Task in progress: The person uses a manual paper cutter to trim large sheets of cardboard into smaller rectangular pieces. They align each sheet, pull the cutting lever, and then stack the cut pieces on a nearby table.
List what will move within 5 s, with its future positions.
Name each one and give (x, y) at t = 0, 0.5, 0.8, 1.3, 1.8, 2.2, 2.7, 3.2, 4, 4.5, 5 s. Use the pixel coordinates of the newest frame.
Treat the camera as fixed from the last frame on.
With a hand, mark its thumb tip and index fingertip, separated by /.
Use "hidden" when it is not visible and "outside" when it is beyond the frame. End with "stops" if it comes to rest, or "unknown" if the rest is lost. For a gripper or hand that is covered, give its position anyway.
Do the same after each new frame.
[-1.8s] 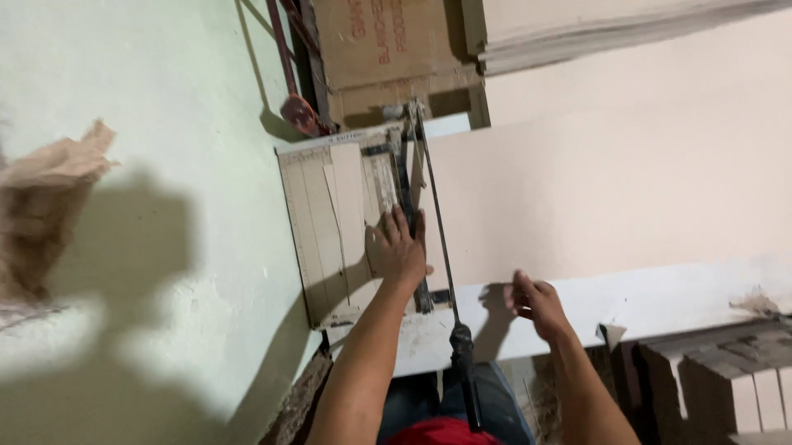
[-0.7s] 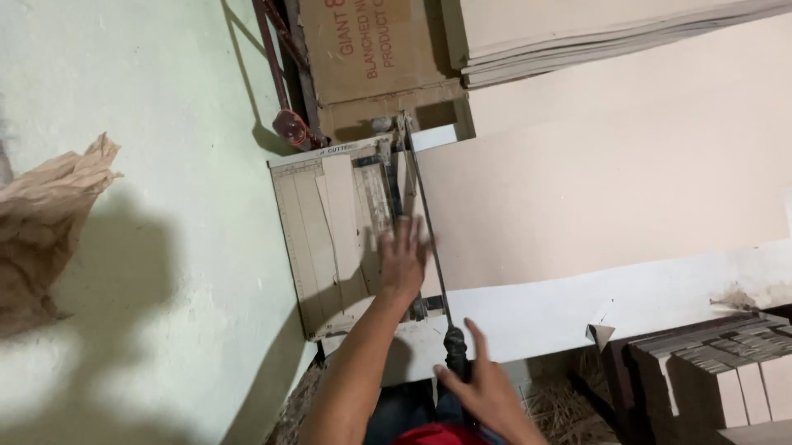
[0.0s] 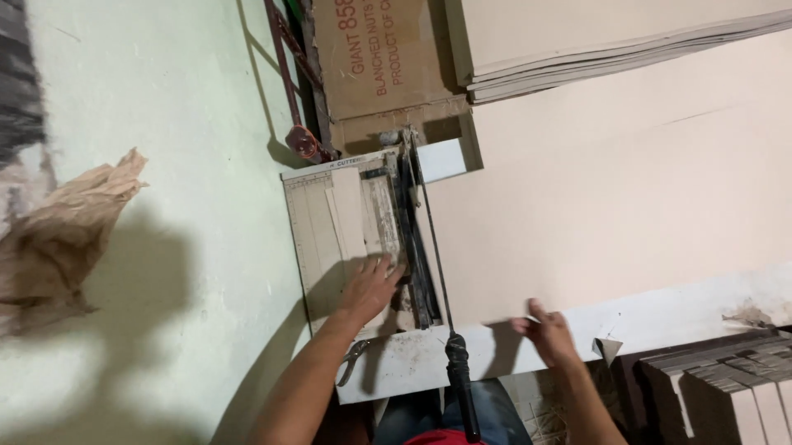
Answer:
paper cutter lever with black handle: (448, 315) (448, 315) (443, 295) (450, 312) (450, 312) (450, 312) (448, 294) (452, 314) (452, 314) (449, 310) (449, 303)
large beige cardboard sheet: (600, 229) (592, 214) (592, 214) (592, 214) (588, 228) (585, 215) (585, 215) (585, 215) (565, 212) stops
narrow cardboard strip: hidden hidden (421, 232) (417, 232) (337, 250) (337, 250) (337, 250) (337, 250) hidden hidden hidden
narrow cardboard strip: hidden hidden hidden hidden hidden hidden (425, 231) (407, 247) (353, 236) stops
left hand: (392, 288)/(402, 268) (429, 290)/(411, 243) (422, 291)/(416, 236) (428, 304)/(426, 303) (392, 296)/(400, 278) (431, 293)/(417, 239) (429, 292)/(417, 235) (421, 319)/(430, 318) (394, 247)/(372, 213) (429, 286)/(415, 229) (432, 288)/(417, 231)
right hand: (531, 301)/(529, 312) (471, 323)/(474, 313) (447, 366)/(458, 325) (495, 324)/(499, 324) (526, 304)/(526, 307) (494, 309)/(495, 307) (458, 360)/(458, 321) (516, 306)/(521, 311) (509, 286)/(505, 296) (432, 370)/(467, 324) (447, 361)/(463, 333)

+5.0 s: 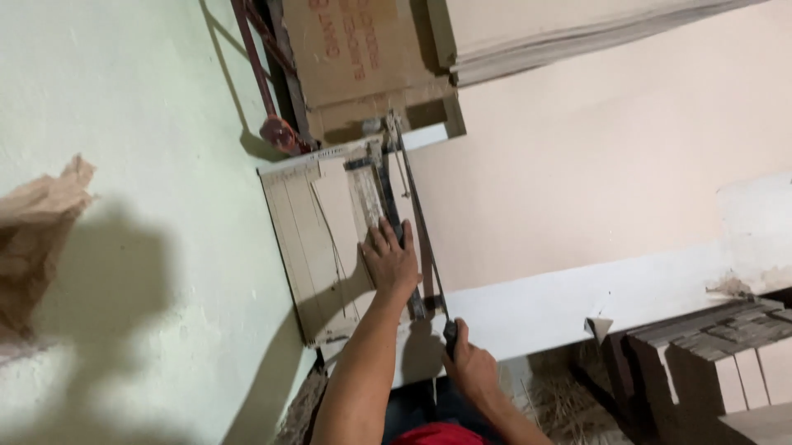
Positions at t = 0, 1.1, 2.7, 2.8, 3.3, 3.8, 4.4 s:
large beige cardboard sheet: (569, 195) (558, 218) (554, 195) (554, 195) (556, 200) (534, 222) (525, 208)
narrow cardboard strip: hidden hidden (407, 231) (396, 240) (338, 237) stops
left hand: (423, 281)/(405, 224) (397, 278)/(399, 257) (430, 299)/(428, 307) (418, 307)/(419, 313) (381, 293)/(392, 275) (389, 284)/(389, 262) (410, 283)/(404, 231)
right hand: (443, 353)/(457, 323) (524, 284)/(527, 295) (480, 315)/(476, 316) (487, 295)/(484, 302) (456, 299)/(455, 291) (496, 293)/(491, 304) (435, 353)/(454, 310)

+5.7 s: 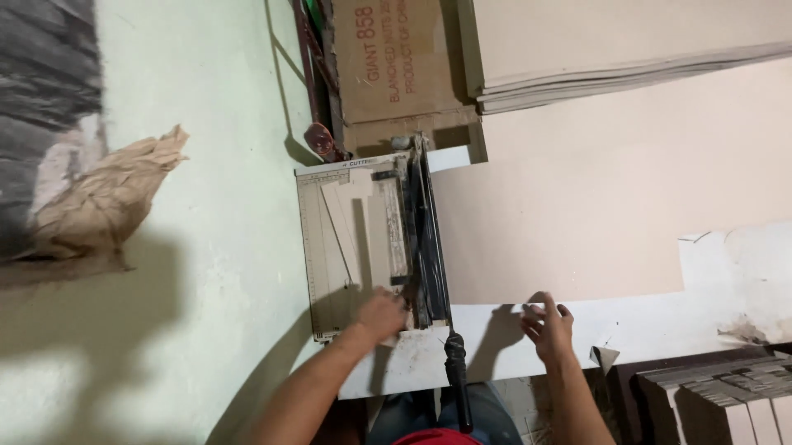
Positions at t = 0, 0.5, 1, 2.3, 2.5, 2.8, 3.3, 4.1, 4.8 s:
large beige cardboard sheet: (557, 227) (683, 377) hidden (550, 259) (548, 241) (542, 234) (547, 234) (547, 234) (531, 232)
left hand: (398, 319)/(399, 316) (380, 280)/(346, 253) (389, 270)/(349, 245) (402, 313)/(388, 284) (416, 308)/(407, 274) (434, 292)/(420, 257) (413, 284)/(422, 242) (408, 320)/(410, 321) (436, 293)/(420, 252)
right hand: (547, 293)/(557, 305) outside unknown

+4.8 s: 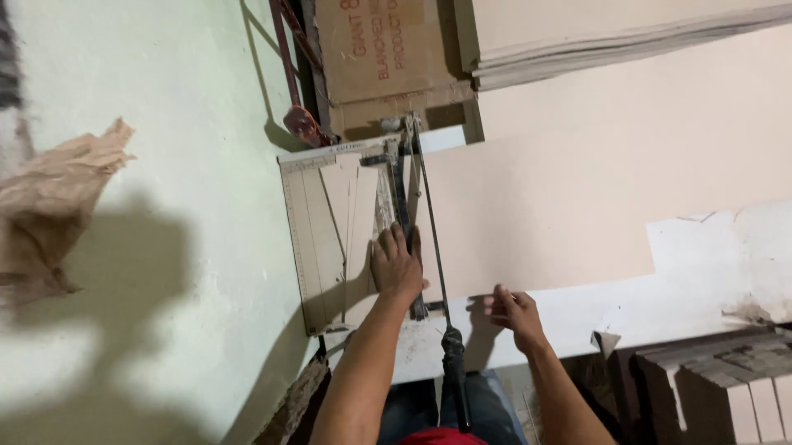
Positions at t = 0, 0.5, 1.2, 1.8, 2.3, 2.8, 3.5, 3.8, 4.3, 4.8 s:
large beige cardboard sheet: (532, 214) (543, 211) (543, 211) (527, 235) (531, 211) (531, 211) (530, 226) (514, 213) (508, 208) (508, 208)
narrow cardboard strip: hidden (421, 222) (423, 232) (364, 223) (364, 223) (364, 223) hidden hidden hidden hidden
narrow cardboard strip: hidden hidden hidden hidden hidden (423, 221) (363, 222) stops
left hand: (432, 282)/(414, 239) (426, 282)/(416, 226) (445, 283)/(440, 273) (402, 281)/(406, 261) (429, 284)/(414, 232) (427, 285)/(420, 227) (391, 285)/(398, 277) (430, 276)/(419, 231) (428, 280)/(417, 224) (417, 295)/(445, 261)
right hand: (496, 284)/(491, 298) (443, 360)/(462, 319) (459, 352)/(470, 319) (511, 298)/(514, 308) (466, 311)/(471, 305) (442, 360)/(458, 317) (529, 287)/(532, 301) (499, 283)/(498, 292) (438, 364)/(460, 319) (453, 360)/(467, 325)

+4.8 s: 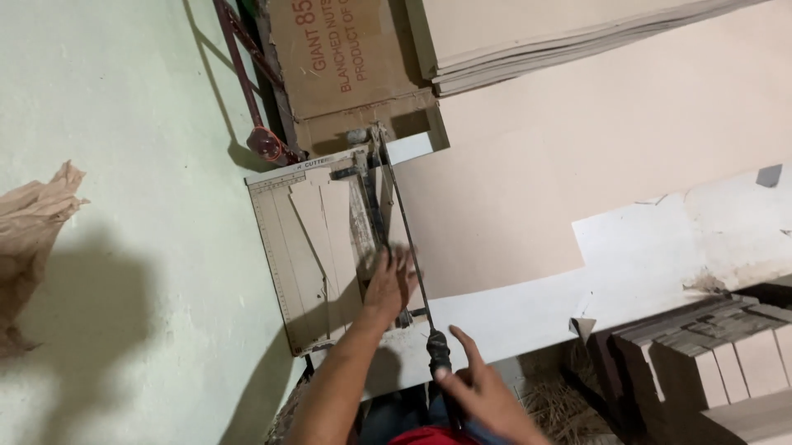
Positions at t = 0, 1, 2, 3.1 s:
narrow cardboard strip: (400, 232) (337, 242) (337, 242) hidden
narrow cardboard strip: hidden hidden (386, 242) (337, 247)
left hand: (398, 307)/(422, 270) (404, 288)/(386, 251) (402, 301)/(403, 308) (400, 289)/(389, 236)
right hand: (437, 370)/(448, 332) (458, 299)/(458, 313) (474, 311)/(475, 313) (420, 374)/(437, 323)

